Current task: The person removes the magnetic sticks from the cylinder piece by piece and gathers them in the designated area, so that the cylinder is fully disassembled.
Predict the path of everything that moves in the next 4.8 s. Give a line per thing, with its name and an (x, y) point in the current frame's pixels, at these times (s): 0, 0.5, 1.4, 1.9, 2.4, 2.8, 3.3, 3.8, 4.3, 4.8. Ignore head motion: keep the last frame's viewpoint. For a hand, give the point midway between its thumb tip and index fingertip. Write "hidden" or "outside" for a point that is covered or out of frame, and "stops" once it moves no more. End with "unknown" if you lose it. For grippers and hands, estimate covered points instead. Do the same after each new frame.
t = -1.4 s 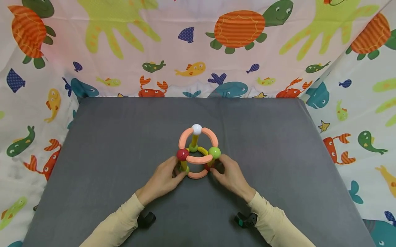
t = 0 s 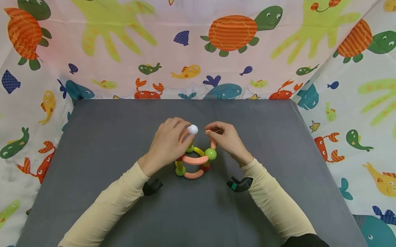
magnetic stick and ball cylinder: (194, 158) (194, 157) (191, 156) (194, 146) stops
pink curved magnetic stick: (212, 142) (212, 146) (210, 147) (207, 152) (202, 153) (201, 154) (227, 154) (236, 152) (239, 151) (239, 151)
green magnetic ball: (210, 154) (209, 154) (208, 154) (196, 150) (195, 150) (194, 151) (192, 149) (191, 149) (192, 150) (197, 148)
yellow straight magnetic stick: hidden hidden (205, 163) (194, 159) (191, 159) (191, 159) (191, 159) (191, 159) (192, 159) (196, 158)
pink curved magnetic stick: (196, 161) (197, 160) (191, 159) (183, 140) (182, 137) (180, 132) (177, 131) (179, 137) (180, 139) (183, 140)
white magnetic ball: (193, 130) (193, 129) (195, 128) (212, 128) (210, 128) (210, 129) (209, 128) (210, 127) (211, 128) (211, 124)
pink curved magnetic stick: (183, 132) (183, 132) (180, 133) (198, 120) stops
left hand: (194, 132) (190, 149) (181, 162) (183, 140) (189, 147) (199, 151) (194, 149) (185, 144) (179, 136) (182, 140)
right hand: (207, 131) (208, 141) (206, 166) (195, 164) (212, 152) (200, 154) (225, 143) (233, 143) (209, 153) (195, 162)

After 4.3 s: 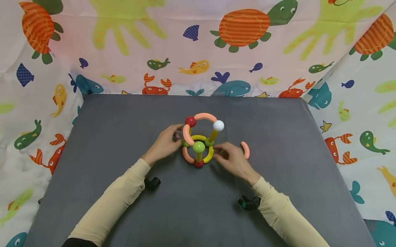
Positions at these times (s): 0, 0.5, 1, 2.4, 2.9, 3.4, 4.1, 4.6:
green magnetic ball: (199, 147) (204, 146) (208, 145) (214, 138) stops
yellow straight magnetic stick: (199, 156) (203, 155) (207, 154) hidden hidden hidden (212, 147) (212, 147)
white magnetic ball: (218, 126) (219, 122) (214, 118) (201, 113) stops
pink curved magnetic stick: (205, 116) (205, 115) (199, 114) (187, 116) stops
left hand: (186, 132) (189, 137) (191, 140) (203, 143) (196, 146) (193, 145) (210, 155) (181, 130)
right hand: (216, 151) (202, 159) (206, 157) (211, 141) (212, 139) (214, 139) stops

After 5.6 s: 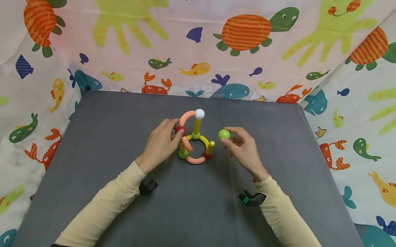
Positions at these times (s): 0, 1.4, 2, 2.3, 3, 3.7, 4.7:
green magnetic ball: (224, 135) (235, 150) stops
yellow straight magnetic stick: (210, 148) (211, 146) (211, 145) (212, 143) (268, 146) (265, 150) (270, 150)
pink curved magnetic stick: (187, 143) (189, 145) (188, 146) (189, 146) (190, 146) (189, 146) (205, 152)
white magnetic ball: (200, 114) (199, 114) (197, 114) (197, 114) (197, 114) (197, 114) (194, 120)
pink curved magnetic stick: (186, 117) (186, 117) (184, 119) (184, 119) (184, 119) (184, 119) (189, 131)
left hand: (184, 127) (186, 150) (187, 152) (187, 152) (187, 152) (187, 152) (197, 161)
right hand: (223, 137) (209, 151) (208, 150) (209, 149) (269, 150) (268, 144) (203, 150)

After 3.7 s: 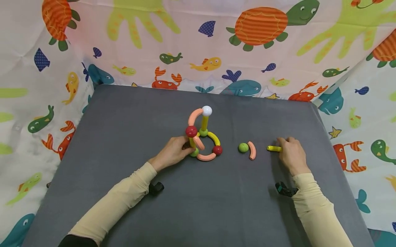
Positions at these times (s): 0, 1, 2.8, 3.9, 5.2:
magnetic stick and ball cylinder: (204, 140) (208, 145) stops
pink curved magnetic stick: (199, 143) (217, 149) (196, 146) (190, 141) (194, 147)
white magnetic ball: (207, 110) (204, 116) (221, 122) (224, 134) (226, 133)
pink curved magnetic stick: (194, 115) (199, 127) (206, 121) (211, 124) (213, 123)
left hand: (196, 148) (206, 157) (195, 149) (194, 144) (203, 128)
right hand: (279, 143) (212, 147) unknown

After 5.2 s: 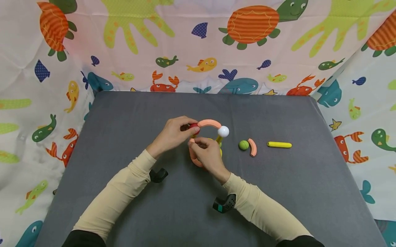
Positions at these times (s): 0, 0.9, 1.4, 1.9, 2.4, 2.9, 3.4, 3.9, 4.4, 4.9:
pink curved magnetic stick: (192, 146) (261, 144) stops
white magnetic ball: (223, 131) (193, 131) (217, 130) (232, 130) (228, 132) (231, 137) (211, 132) (221, 134) (223, 134) (226, 137)
left hand: (200, 128) (199, 127) (197, 126) (195, 145) (194, 139) (201, 126) (210, 124) (215, 127) (210, 130) (208, 128)
right hand: (190, 144) (261, 154) (250, 144) (218, 144) (224, 143) (210, 117) (222, 131) stops

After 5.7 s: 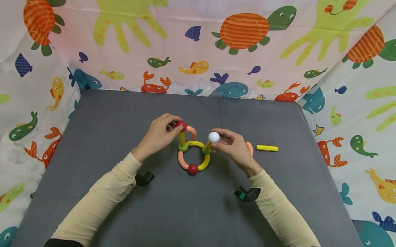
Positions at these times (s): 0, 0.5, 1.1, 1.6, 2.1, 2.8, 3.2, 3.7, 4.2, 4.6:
white magnetic ball: (213, 137) (205, 133) (212, 128) (195, 108) stops
pink curved magnetic stick: (192, 131) (192, 131) (192, 131) (193, 131) (193, 131) (203, 120) (205, 117) stops
right hand: (213, 138) (212, 136) (219, 125) (214, 135) (207, 149) (206, 153) (206, 154) (214, 134) (213, 113) (210, 117)

